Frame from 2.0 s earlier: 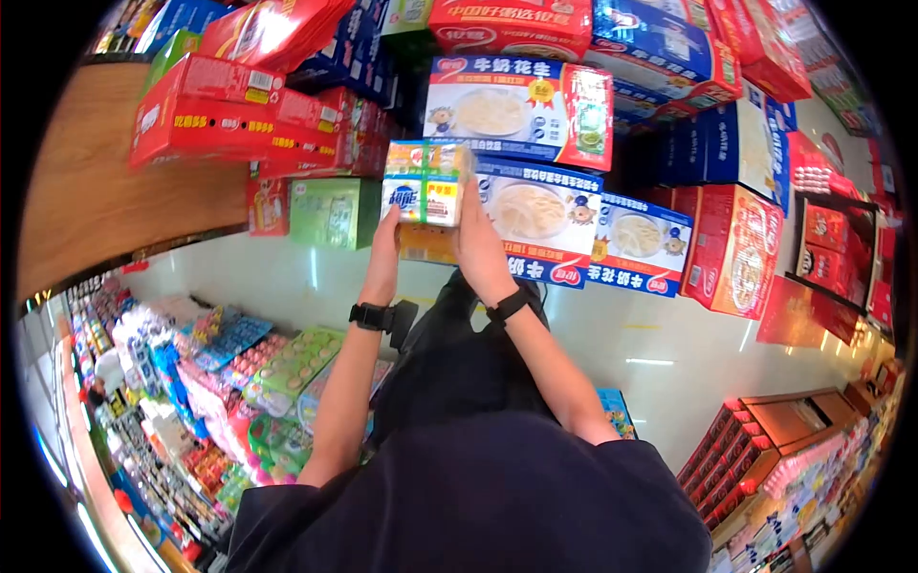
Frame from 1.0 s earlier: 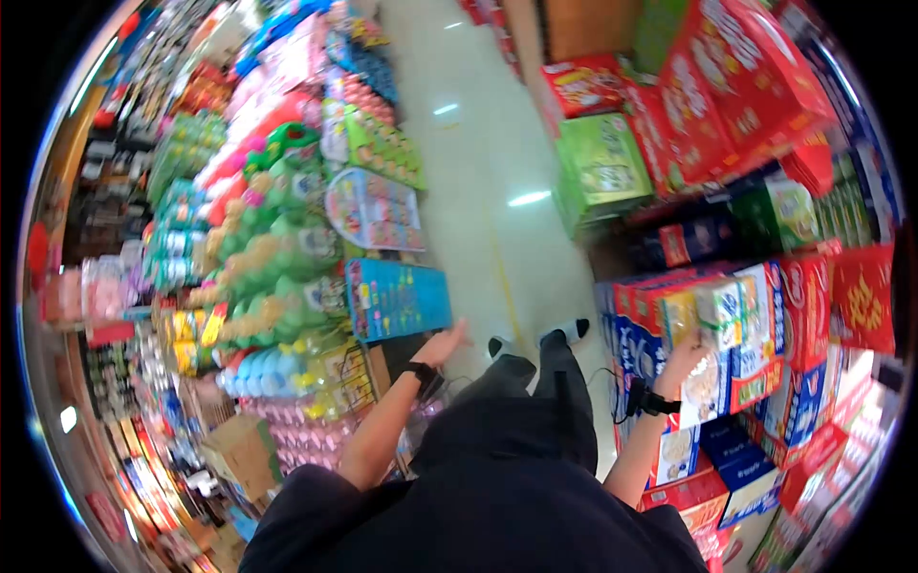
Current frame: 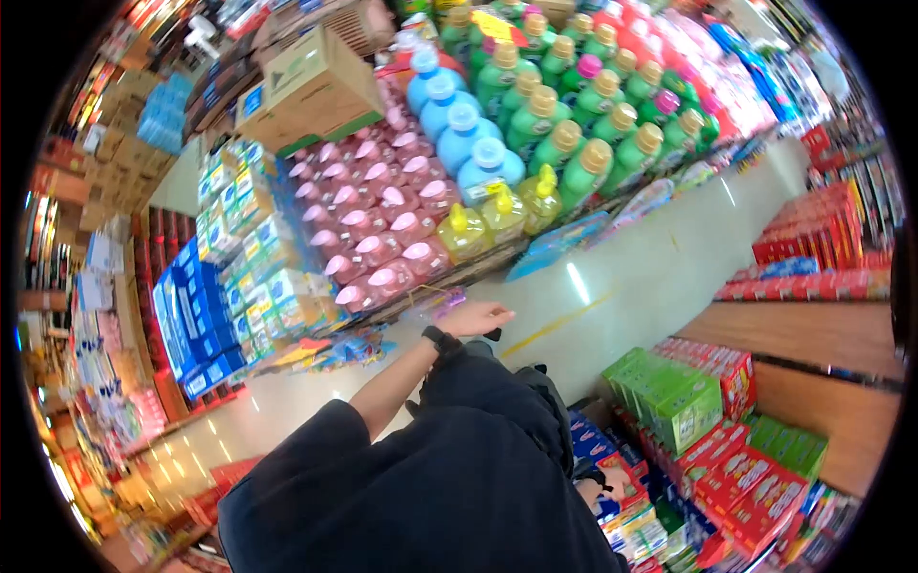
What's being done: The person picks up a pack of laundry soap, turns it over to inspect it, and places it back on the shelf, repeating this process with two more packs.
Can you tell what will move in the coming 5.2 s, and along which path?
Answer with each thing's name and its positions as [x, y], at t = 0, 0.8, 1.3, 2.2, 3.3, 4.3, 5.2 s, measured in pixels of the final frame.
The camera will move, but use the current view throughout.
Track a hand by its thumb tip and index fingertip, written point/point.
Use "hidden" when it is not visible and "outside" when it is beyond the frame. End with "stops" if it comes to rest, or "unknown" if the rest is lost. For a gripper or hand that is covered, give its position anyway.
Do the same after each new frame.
laundry soap multipack with green tape: [300, 302] [300, 302] [300, 302] [300, 302] [300, 295] [309, 303] [325, 304]
left hand: [513, 318]/[506, 317] [489, 282]/[475, 283] [460, 289]/[452, 291] [267, 332]/[273, 332] [241, 322]/[257, 329] [267, 329]/[267, 324] [286, 322]/[287, 311]
right hand: [629, 482]/[617, 493] [593, 306]/[590, 307] [551, 265]/[551, 266] [498, 292]/[502, 293] [289, 288]/[298, 285] [303, 289]/[311, 287] [310, 292]/[315, 293]

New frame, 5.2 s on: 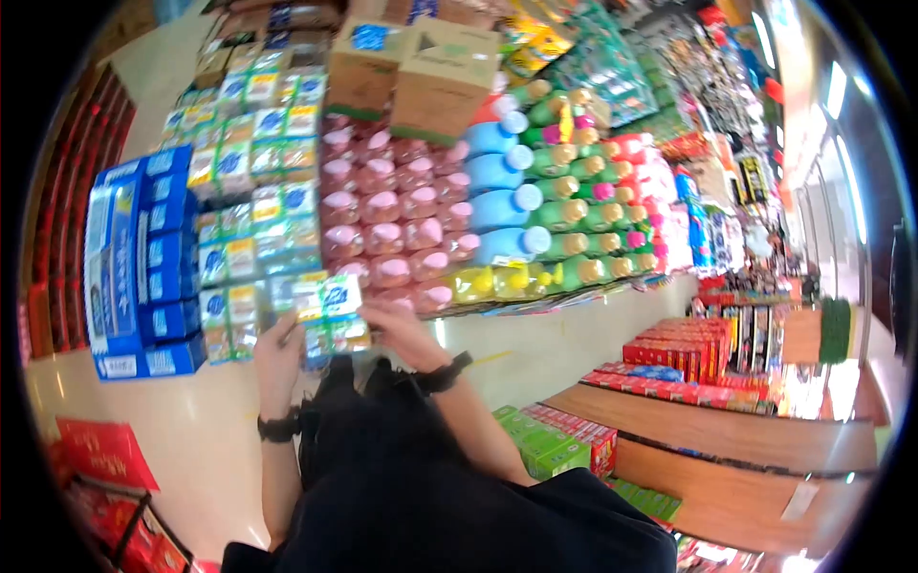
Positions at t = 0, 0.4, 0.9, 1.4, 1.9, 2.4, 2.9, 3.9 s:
laundry soap multipack with green tape: [331, 314] [368, 327] [471, 386] [515, 441] [551, 468] [572, 447] [592, 463] [544, 554]
left hand: [299, 329]/[296, 313] [343, 339]/[339, 319] [472, 402]/[470, 380] [523, 454]/[520, 445] [572, 472]/[564, 463] [594, 442]/[583, 433] [619, 460]/[606, 452] [567, 557]/[557, 549]
right hand: [365, 310]/[353, 308] [430, 330]/[418, 313] [517, 408]/[497, 384] [552, 477]/[544, 452] [569, 505]/[562, 487] [589, 473]/[582, 462] [604, 486]/[595, 475] outside/[542, 567]

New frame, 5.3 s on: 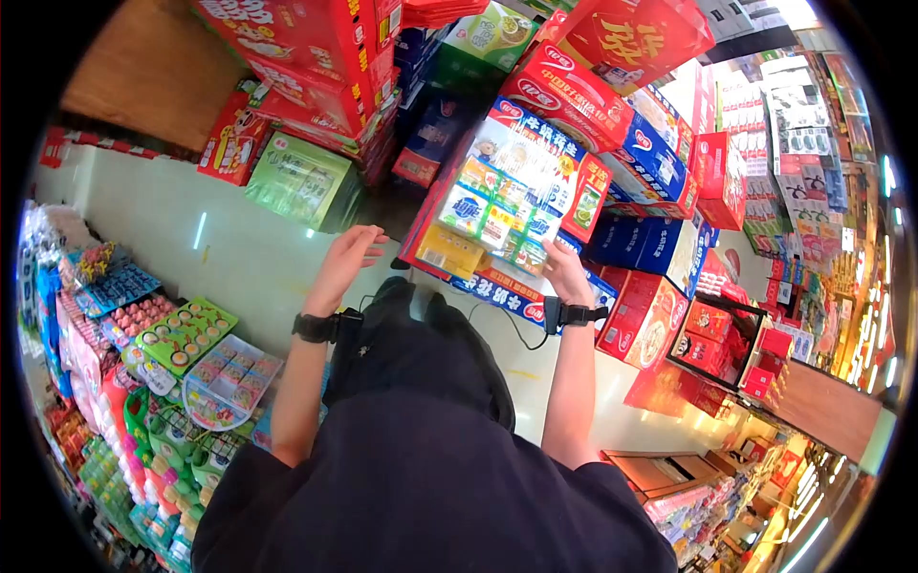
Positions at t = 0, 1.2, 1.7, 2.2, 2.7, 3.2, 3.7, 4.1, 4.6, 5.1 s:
left hand: [371, 228]/[382, 233] [421, 282]/[410, 276] [412, 385]/[406, 381] [415, 461]/[413, 455] [460, 531]/[454, 522] [488, 549]/[483, 541] [476, 554]/[474, 547] outside/[465, 571] outside outside
right hand: [547, 240]/[539, 234] [538, 244]/[549, 227] [551, 239]/[544, 233] [548, 235]/[549, 231] [425, 431]/[414, 422] [447, 519]/[442, 512] [405, 389]/[408, 383] [398, 432]/[399, 424] [449, 561]/[449, 554] outside

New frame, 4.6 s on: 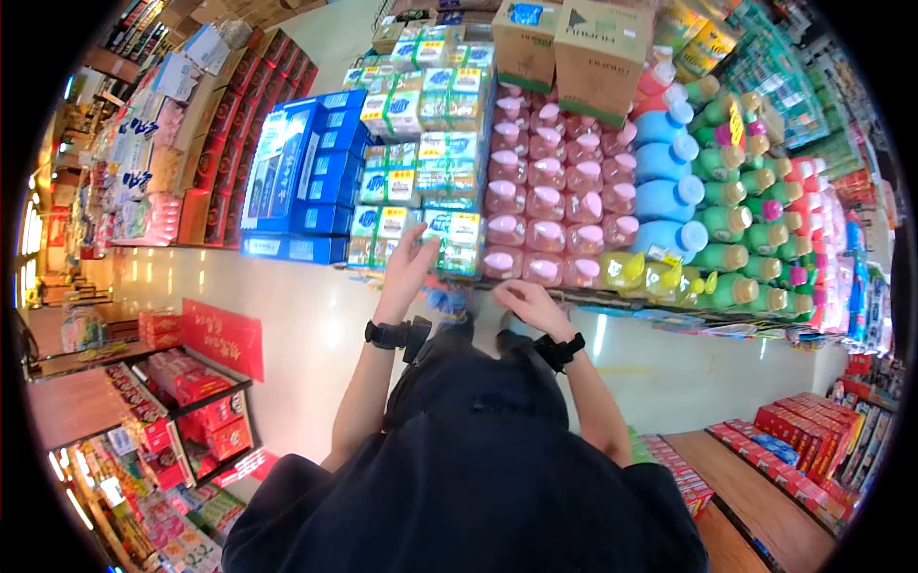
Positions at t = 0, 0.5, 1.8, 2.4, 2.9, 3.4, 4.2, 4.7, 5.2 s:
laundry soap multipack with green tape: [450, 166] [450, 166] [457, 175] [489, 175] [468, 240] [473, 276] [543, 396] [550, 450] [547, 499]
left hand: [436, 241]/[425, 227] [440, 198]/[425, 185] [442, 197]/[422, 182] [458, 193]/[451, 178] [432, 239]/[430, 237] [449, 272]/[442, 265] [537, 402]/[541, 379] [557, 460]/[558, 441] [561, 512]/[563, 495]
right hand: [499, 293]/[497, 295] [471, 172]/[485, 167] [485, 170]/[481, 173] [514, 176]/[501, 173] [491, 240]/[495, 232] [503, 286]/[507, 277] [568, 434]/[581, 414] [566, 485]/[579, 467] [549, 531]/[556, 516]

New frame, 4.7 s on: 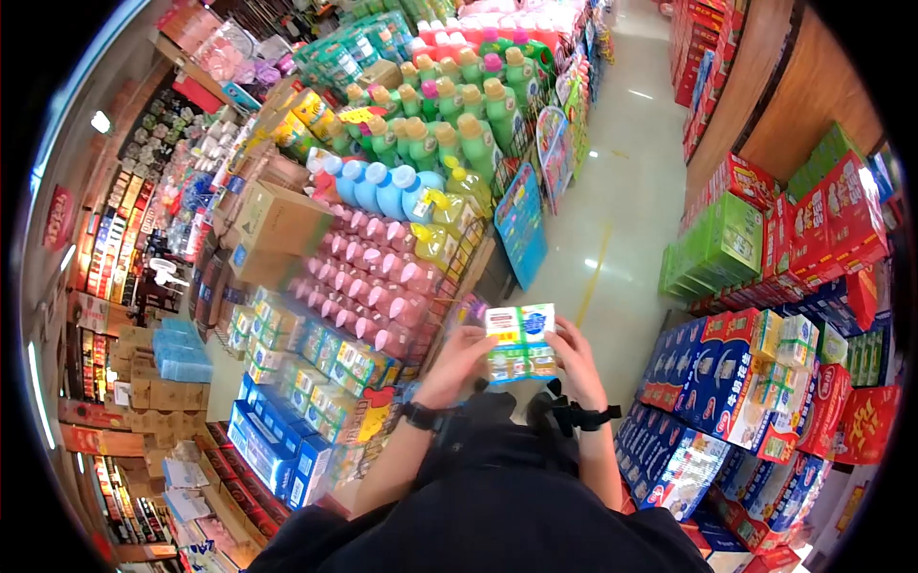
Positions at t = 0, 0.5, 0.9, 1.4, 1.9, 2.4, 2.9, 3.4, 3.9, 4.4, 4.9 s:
laundry soap multipack with green tape: [521, 344] [609, 359] [646, 340] [648, 266] [673, 255] [753, 302] [795, 400] [799, 397] [786, 395] [783, 398] [785, 391]
left hand: [492, 338]/[487, 334] [597, 346]/[589, 340] [642, 315]/[633, 315] [637, 231]/[633, 238] [663, 219]/[659, 225] [764, 269]/[756, 272] [807, 384]/[803, 378] [809, 384]/[811, 380] [808, 316]/[805, 312] [807, 329]/[810, 328] [801, 298]/[793, 296]
right hand: [548, 335]/[551, 317] [640, 364]/[635, 351] [673, 347]/[666, 341] [675, 272]/[670, 269] [701, 258]/[694, 255] [773, 319]/[766, 313] [799, 422]/[796, 415] [793, 420]/[786, 418] [791, 410]/[783, 411] [790, 413]/[777, 411] [765, 434]/[752, 426]

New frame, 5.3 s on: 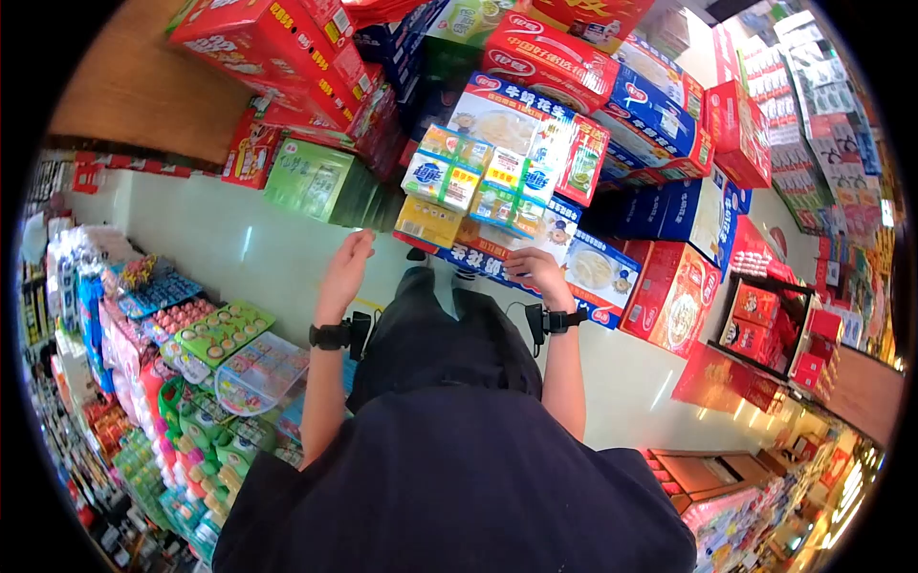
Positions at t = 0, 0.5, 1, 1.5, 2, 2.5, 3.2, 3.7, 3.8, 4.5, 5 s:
left hand: [367, 237]/[370, 234] [367, 293]/[368, 288] [341, 371]/[346, 361] [364, 478]/[365, 468] [418, 540]/[418, 530] [456, 540]/[458, 530] [460, 547]/[464, 538] [509, 553]/[513, 545] [518, 555]/[525, 547] [532, 560]/[535, 555] [534, 562]/[535, 554]
right hand: [522, 261]/[510, 254] [446, 260]/[452, 244] [445, 258]/[452, 244] [409, 326]/[414, 327] [382, 415]/[384, 406] [393, 379]/[396, 372] [368, 441]/[370, 435] [378, 444]/[379, 439] [385, 453]/[386, 447] [488, 568]/[487, 561] [500, 572]/[488, 568]

